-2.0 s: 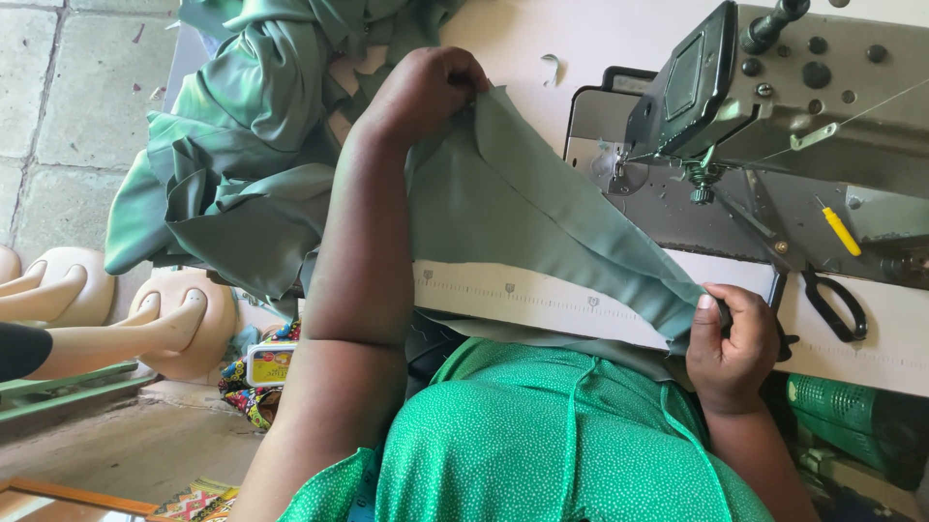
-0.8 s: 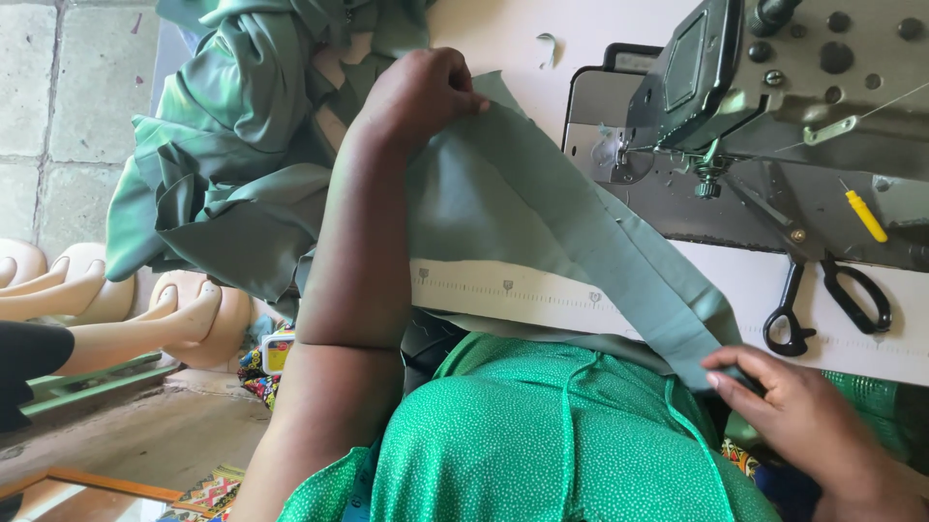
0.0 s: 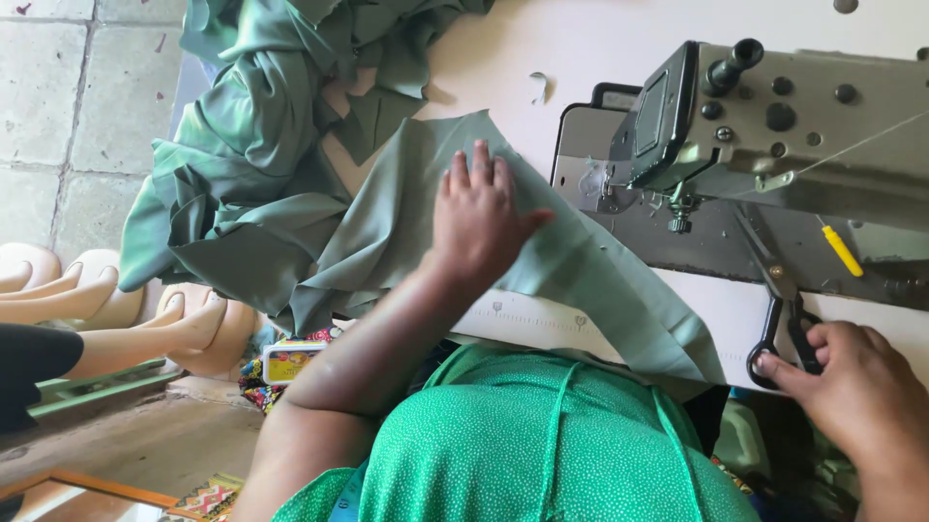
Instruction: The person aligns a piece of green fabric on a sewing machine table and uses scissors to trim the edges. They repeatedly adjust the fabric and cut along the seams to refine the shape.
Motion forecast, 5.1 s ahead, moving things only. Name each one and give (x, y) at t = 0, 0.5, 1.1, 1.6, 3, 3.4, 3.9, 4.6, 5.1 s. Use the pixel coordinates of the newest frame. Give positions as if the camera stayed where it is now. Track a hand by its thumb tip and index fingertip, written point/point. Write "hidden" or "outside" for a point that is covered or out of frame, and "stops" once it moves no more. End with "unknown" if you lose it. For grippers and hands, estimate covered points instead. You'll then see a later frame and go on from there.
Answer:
green fabric strip: (588, 261) (588, 261) (588, 261) (588, 261) (514, 236) (518, 245) (517, 256) (545, 266) (513, 246)
black-handled scissors: (781, 287) (693, 320) (658, 299) (647, 300) (627, 341) (638, 328) (624, 327) (627, 330) (631, 334)
left hand: (551, 215)/(497, 158) (571, 241)/(494, 155) (575, 246)/(494, 155) (575, 255)/(499, 163) (488, 235)/(518, 193) (515, 279)/(524, 211) (519, 312)/(532, 229) (546, 322)/(556, 241) (483, 285)/(496, 220)
right hand: (763, 360)/(816, 347) (692, 390)/(715, 361) (648, 368)/(681, 326) (639, 350)/(661, 333) (617, 398)/(629, 371) (625, 396)/(654, 347) (610, 396)/(641, 347) (609, 388)/(635, 353) (621, 390)/(635, 362)

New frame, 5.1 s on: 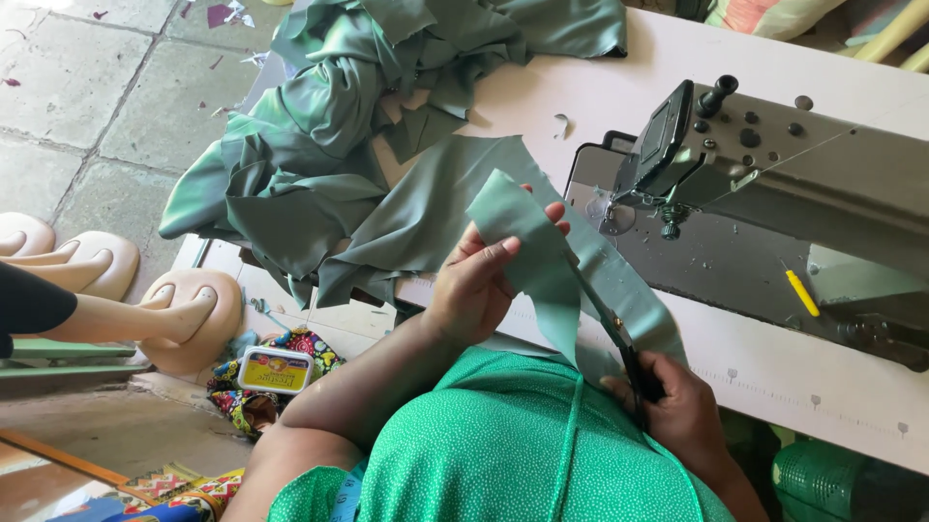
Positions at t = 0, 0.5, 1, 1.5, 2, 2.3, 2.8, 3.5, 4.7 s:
green fabric strip: (530, 239) (543, 252) (560, 271) (557, 273) (562, 280) (562, 291) (556, 299) (563, 312) (553, 324)
black-handled scissors: (620, 336) (617, 329) (615, 337) (612, 335) (624, 323) (661, 331) (653, 355) (633, 348) (744, 306)
left hand: (512, 243)/(527, 198) (538, 270)/(543, 207) (556, 291)/(569, 230) (532, 253)/(561, 220) (541, 256)/(570, 233) (557, 269)/(575, 262) (558, 293)/(582, 243) (551, 309)/(578, 285) (562, 285)/(564, 260)
right hand: (607, 386)/(621, 366) (597, 379)/(617, 360) (588, 385)/(611, 355) (593, 384)/(609, 373) (602, 377)/(615, 368) (635, 398)/(648, 372) (647, 420)/(674, 387) (620, 414)/(649, 365) (722, 363)/(750, 351)

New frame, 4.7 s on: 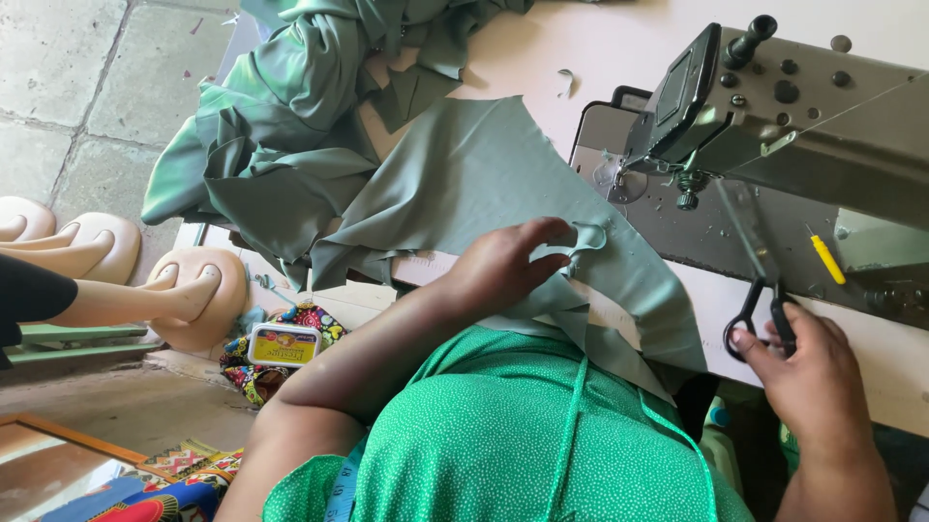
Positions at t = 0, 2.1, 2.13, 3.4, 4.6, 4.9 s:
large green fabric piece: (475, 170) (475, 170) (475, 170) (495, 198) (495, 173) (505, 167)
green fabric strip: (559, 302) (806, 467) (810, 467) (655, 341) (659, 378) (749, 400)
black-handled scissors: (765, 276) (758, 251) stops
left hand: (567, 262)/(569, 235) (579, 282)/(583, 276) (581, 280)/(584, 276) (499, 214)/(480, 154) (510, 136)/(490, 81) (507, 129)/(488, 78)
right hand: (738, 337)/(769, 323) outside outside (677, 319)/(679, 306) (640, 362)/(642, 327) (765, 365)/(752, 340)

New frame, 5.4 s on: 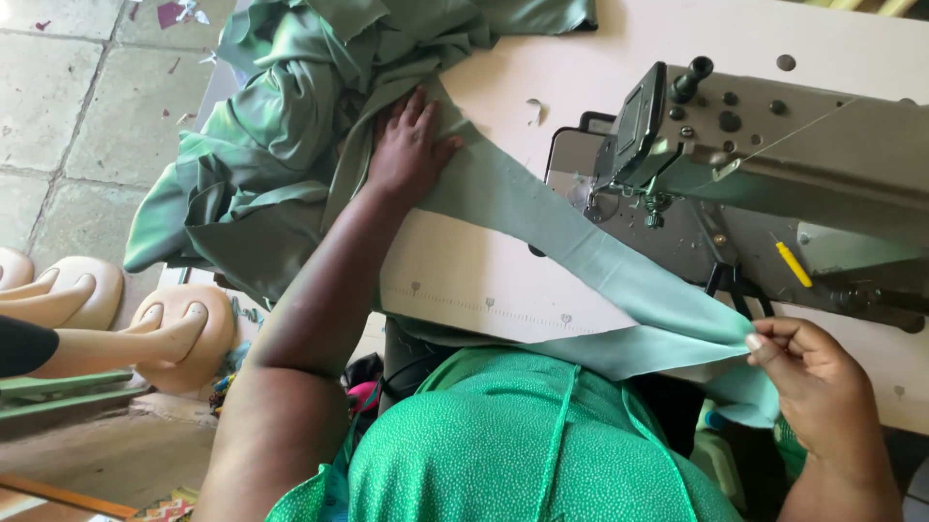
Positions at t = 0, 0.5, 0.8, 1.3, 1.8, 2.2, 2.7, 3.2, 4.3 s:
large green fabric piece: (472, 181) (500, 184) (515, 179) (515, 186) (506, 179) (496, 180) (392, 146) stops
green fabric strip: (743, 389) hidden hidden hidden (686, 427) (667, 403) (628, 394) (592, 314) (555, 245)
left hand: (459, 140)/(436, 103) (494, 178)/(480, 133) (523, 203)/(483, 145) (506, 211)/(480, 149) (499, 207)/(477, 151) (506, 210)/(480, 153) (617, 374)/(640, 355) (496, 237)/(508, 219) (491, 151)/(495, 132)
right hand: (754, 343)/(753, 326) (620, 384)/(610, 357) (616, 374)/(603, 359) (657, 414)/(648, 405) (667, 390)/(657, 357) (668, 372)/(661, 340) (631, 367)/(618, 349) (646, 370)/(648, 310) (649, 353)/(650, 346)

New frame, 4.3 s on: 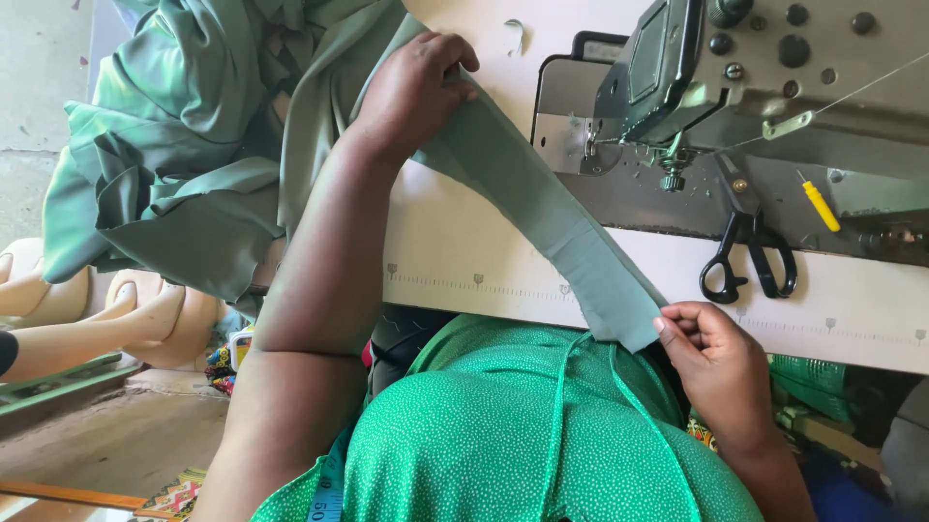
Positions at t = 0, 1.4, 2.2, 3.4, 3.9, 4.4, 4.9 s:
left hand: (466, 97)/(469, 71) (428, 59)/(441, 38) (429, 54)/(445, 36) (439, 73)/(431, 61) (434, 66)/(426, 45) (451, 70)/(429, 56) (450, 72)/(430, 53)
right hand: (661, 326)/(662, 316) (659, 310)/(663, 306) (652, 320)/(659, 324) (667, 301)/(668, 299) (668, 294)/(671, 290) (656, 302)/(655, 304) (656, 295)/(662, 292)

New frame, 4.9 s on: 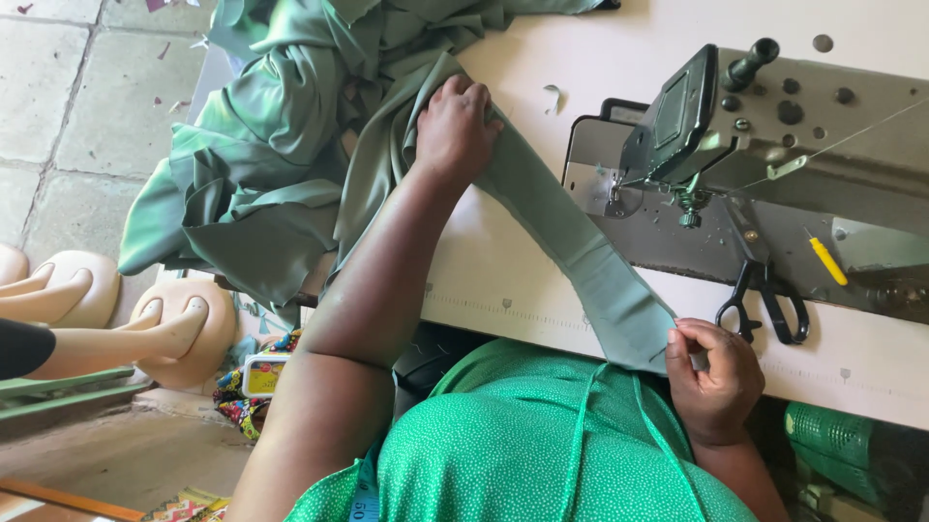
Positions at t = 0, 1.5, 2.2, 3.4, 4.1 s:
left hand: (498, 126)/(482, 110) (484, 110)/(474, 102) (470, 107)/(465, 100) (481, 105)/(477, 73) (474, 103)/(479, 84)
right hand: (678, 329)/(683, 326) (683, 312)/(685, 305) (680, 313)/(684, 309) (684, 312)/(685, 308) (690, 310)/(691, 306)

